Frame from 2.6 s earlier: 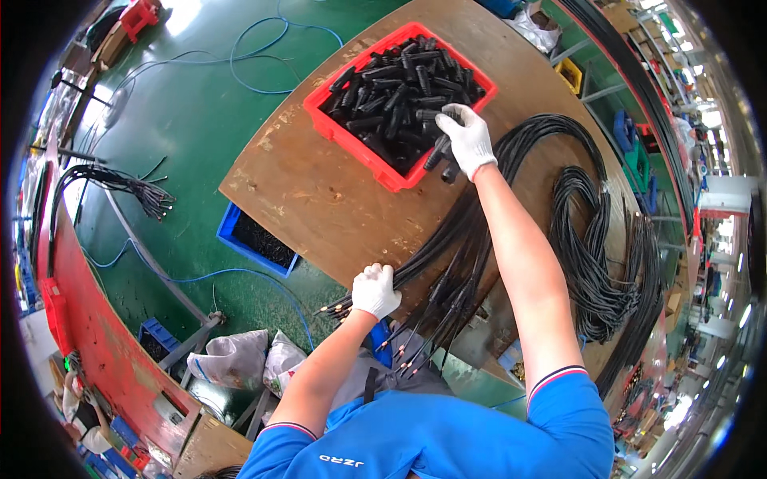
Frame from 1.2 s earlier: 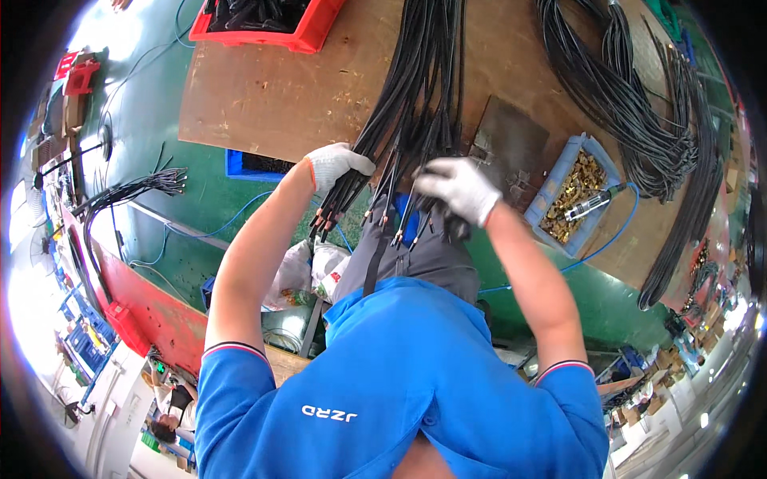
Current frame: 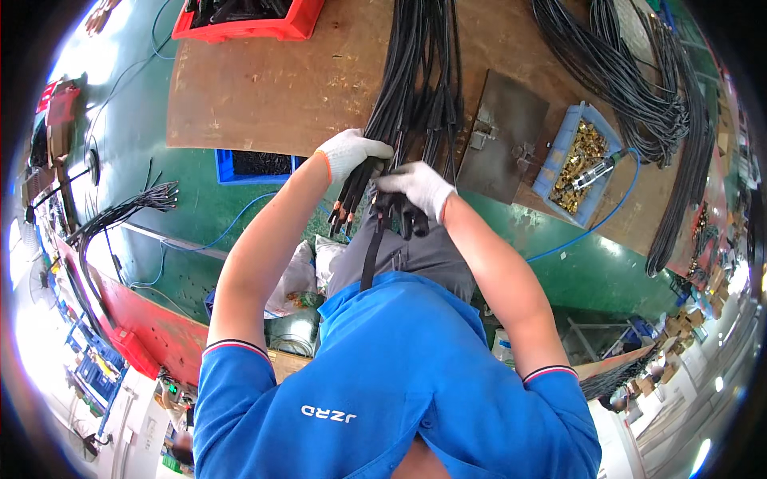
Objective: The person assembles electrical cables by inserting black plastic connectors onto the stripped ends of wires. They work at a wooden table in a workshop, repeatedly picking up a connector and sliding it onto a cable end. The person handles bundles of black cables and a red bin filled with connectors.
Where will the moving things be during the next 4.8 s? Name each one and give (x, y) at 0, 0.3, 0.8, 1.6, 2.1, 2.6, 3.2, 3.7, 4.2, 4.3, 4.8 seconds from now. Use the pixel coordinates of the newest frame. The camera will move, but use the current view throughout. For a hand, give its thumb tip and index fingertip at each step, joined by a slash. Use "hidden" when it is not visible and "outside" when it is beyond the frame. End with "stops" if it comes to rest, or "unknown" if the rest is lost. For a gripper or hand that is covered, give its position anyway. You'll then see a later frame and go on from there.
handful of black plastic connectors: (404, 216) (413, 146) (399, 169) (401, 261) (391, 264) (398, 191) (400, 148) (384, 150) (394, 152) (400, 194) (385, 247)
left hand: (390, 152)/(387, 155) (369, 138)/(368, 146) (378, 134)/(384, 145) (387, 151)/(388, 152) (388, 154)/(389, 151) (376, 141)/(372, 147) (381, 139)/(383, 143) (375, 135)/(379, 142) (370, 141)/(374, 146) (373, 144)/(376, 149) (383, 147)/(386, 150)
right hand: (379, 186)/(380, 188) (395, 112)/(394, 121) (383, 124)/(384, 126) (370, 249)/(373, 239) (363, 240)/(363, 239) (382, 159)/(392, 164) (396, 107)/(399, 103) (385, 151)/(384, 136) (388, 163)/(394, 152) (389, 199)/(393, 191) (382, 261)/(384, 247)

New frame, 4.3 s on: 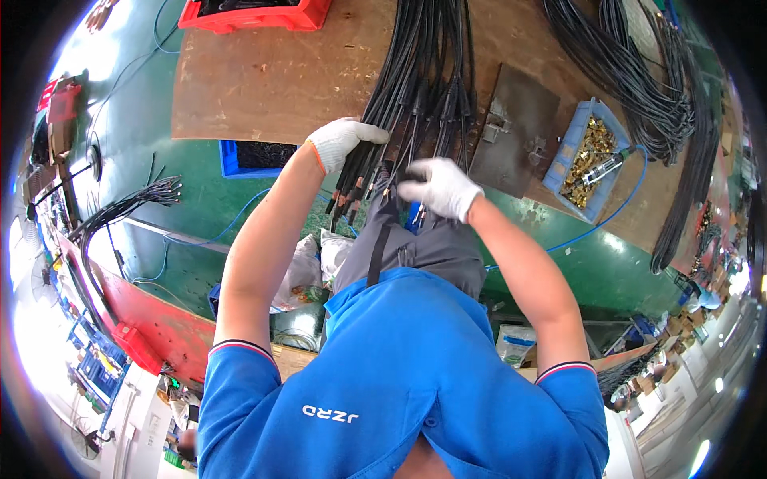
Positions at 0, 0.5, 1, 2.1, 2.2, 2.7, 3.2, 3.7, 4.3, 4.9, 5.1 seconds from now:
handful of black plastic connectors: (413, 186) (397, 239) (414, 245) (418, 145) (419, 146) (400, 217) (406, 204) (426, 110) (413, 212) (417, 227) (418, 226)
left hand: (385, 134)/(389, 139) (396, 138)/(399, 141) (402, 139)/(402, 142) (389, 131)/(398, 131) (389, 130)/(397, 131) (397, 134)/(400, 135) (400, 139)/(400, 142) (372, 123)/(370, 134) (396, 135)/(397, 136) (405, 134)/(402, 134) (405, 136)/(401, 135)
right hand: (402, 191)/(405, 182) (394, 253)/(396, 240) (389, 215)/(390, 223) (405, 124)/(399, 127) (402, 127)/(397, 128) (390, 232)/(392, 219) (388, 194)/(388, 192) (415, 84)/(418, 74) (407, 196)/(408, 175) (403, 242)/(398, 222) (404, 241)/(399, 223)

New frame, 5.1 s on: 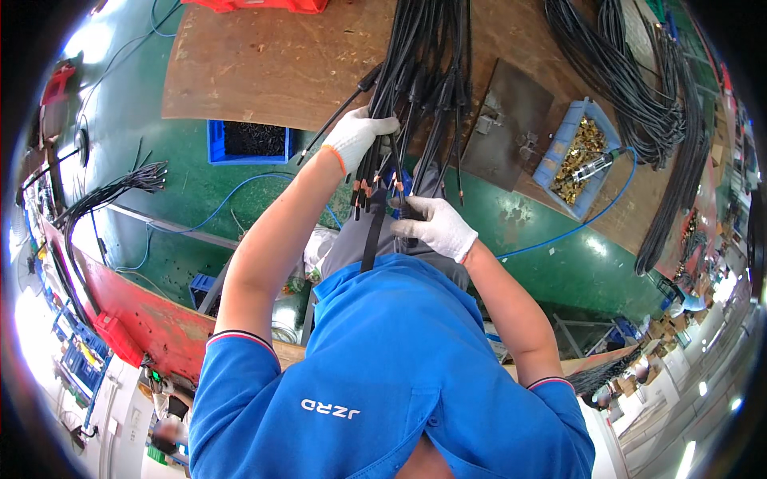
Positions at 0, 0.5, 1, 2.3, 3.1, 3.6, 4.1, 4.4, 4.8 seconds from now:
bundle of black cables with copper tips: (428, 42) (427, 36) (420, 23) (428, 13) outside (427, 18) outside (437, 11) (442, 12)
handful of black plastic connectors: (409, 213) (397, 118) hidden hidden hidden hidden hidden hidden hidden
handful of black plastic connectors: hidden hidden hidden outside outside outside (426, 34) (417, 120) (431, 137)
left hand: (399, 123)/(395, 122) (383, 108)/(383, 115) (351, 118)/(344, 120) (364, 123)/(363, 125) (367, 119)/(366, 121) (367, 121)/(365, 122) (362, 106)/(363, 118) (404, 110)/(406, 118) (409, 106)/(418, 120)
right hand: (394, 228)/(389, 211) (386, 122)/(386, 122) (420, 53)/(421, 49) outside outside outside (404, 35)/(408, 26) (407, 123)/(409, 112) (421, 124)/(418, 121)

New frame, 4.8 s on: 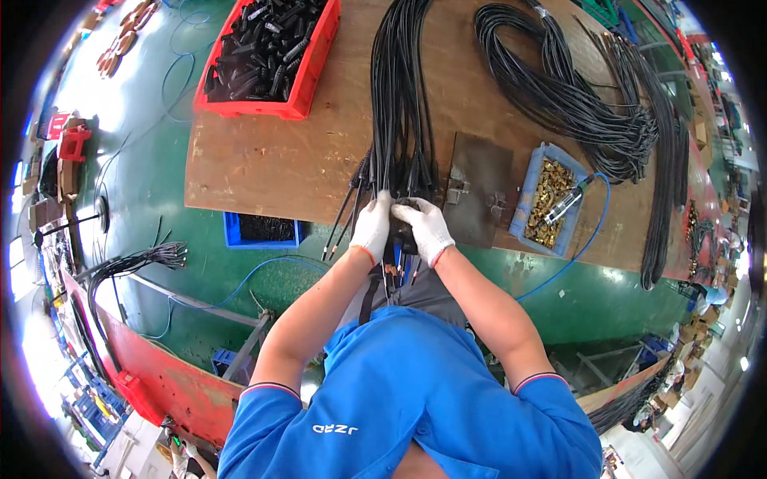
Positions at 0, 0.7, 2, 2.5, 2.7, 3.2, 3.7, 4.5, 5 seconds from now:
bundle of black cables with copper tips: (399, 102) (399, 121) (389, 112) (390, 115) (394, 119) (396, 125) (398, 124) (389, 116) (392, 125)
handful of black plastic connectors: (406, 216) (440, 260) (416, 189) (420, 215) (430, 224) (447, 272) (448, 285) (405, 194) (429, 227)
left hand: (385, 192)/(396, 201) (406, 201)/(407, 205) (385, 198)/(383, 208) (400, 201)/(402, 202) (395, 202)/(402, 200) (403, 201)/(406, 201) (410, 203)/(409, 203) (398, 204)/(397, 202) (391, 202)/(394, 200)
right hand: (396, 207)/(394, 204) (427, 262)/(427, 248) (397, 168)/(406, 160) (405, 188)/(405, 194) (417, 196)/(414, 196) (440, 284)/(436, 269) (437, 277)/(434, 270) (391, 173)/(402, 172) (421, 237)/(420, 221)

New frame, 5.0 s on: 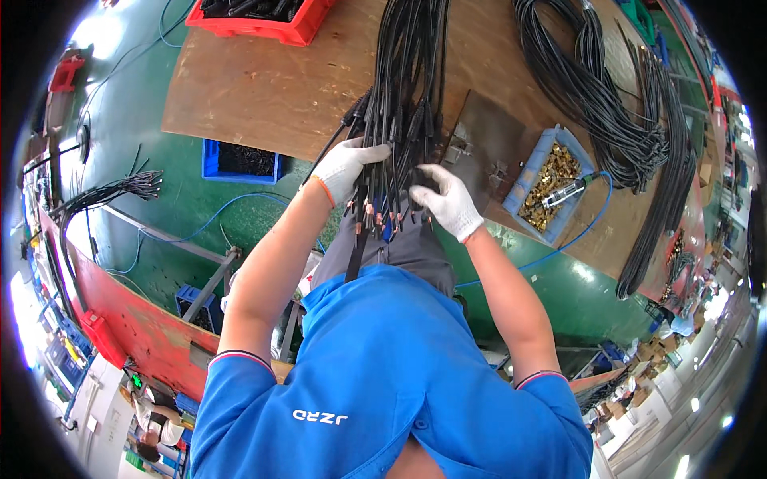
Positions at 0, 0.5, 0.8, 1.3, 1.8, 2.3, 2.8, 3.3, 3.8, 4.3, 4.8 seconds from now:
bundle of black cables with copper tips: (405, 66) (413, 67) (413, 67) (408, 59) (406, 58) (412, 69) (415, 60) (399, 25) (394, 53) (403, 41) (414, 61)
handful of black plastic connectors: (423, 182) (435, 239) (434, 243) (414, 135) hidden hidden hidden hidden hidden hidden hidden
black plastic connector: hidden hidden hidden hidden hidden hidden hidden hidden outside (426, 115) (437, 215)
left hand: (386, 148)/(390, 146) (405, 150)/(407, 149) (408, 152)/(407, 150) (391, 145)/(391, 152) (387, 147)/(394, 151) (410, 144)/(411, 155) (419, 152)/(419, 155) (365, 140)/(367, 161) (365, 155)/(374, 163) (380, 148)/(386, 165) (387, 117)/(394, 127)
right hand: (413, 191)/(413, 174) (429, 253)/(423, 228) (429, 255)/(425, 236) (404, 143)/(405, 140) (423, 171)/(417, 158) (424, 244)/(433, 192) (405, 198)/(414, 159) (365, 47)/(380, 33) outside (420, 115)/(418, 100) (426, 233)/(428, 189)

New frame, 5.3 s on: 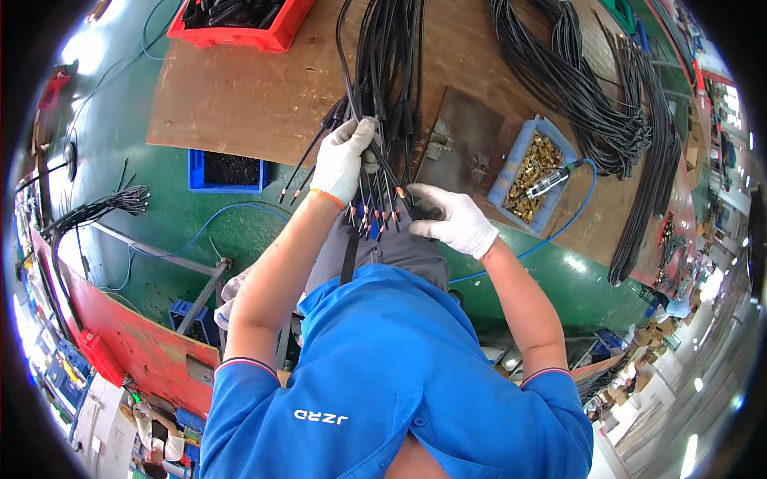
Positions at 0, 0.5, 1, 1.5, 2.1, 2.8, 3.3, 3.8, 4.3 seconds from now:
bundle of black cables with copper tips: (388, 62) (383, 63) (381, 64) (383, 69) (350, 60) (343, 73) (350, 101) (353, 110) (361, 91)
black plastic connector: (415, 208) (364, 136) hidden hidden hidden hidden hidden hidden hidden
left hand: (371, 122)/(379, 133) (364, 164)/(369, 164) (334, 147)/(303, 137) (363, 157)/(311, 135) (300, 146)/(286, 140) (285, 168)/(266, 154) (296, 169)/(282, 147) (291, 182)/(271, 172) (379, 197)/(387, 199)
right hand: (415, 229)/(414, 189) (355, 149)/(369, 141) (411, 151)/(420, 150) (370, 156)/(399, 159) (319, 144)/(336, 148) (374, 239)/(373, 241) (385, 225)/(390, 223) (367, 198)/(368, 194) (377, 180)/(366, 175)

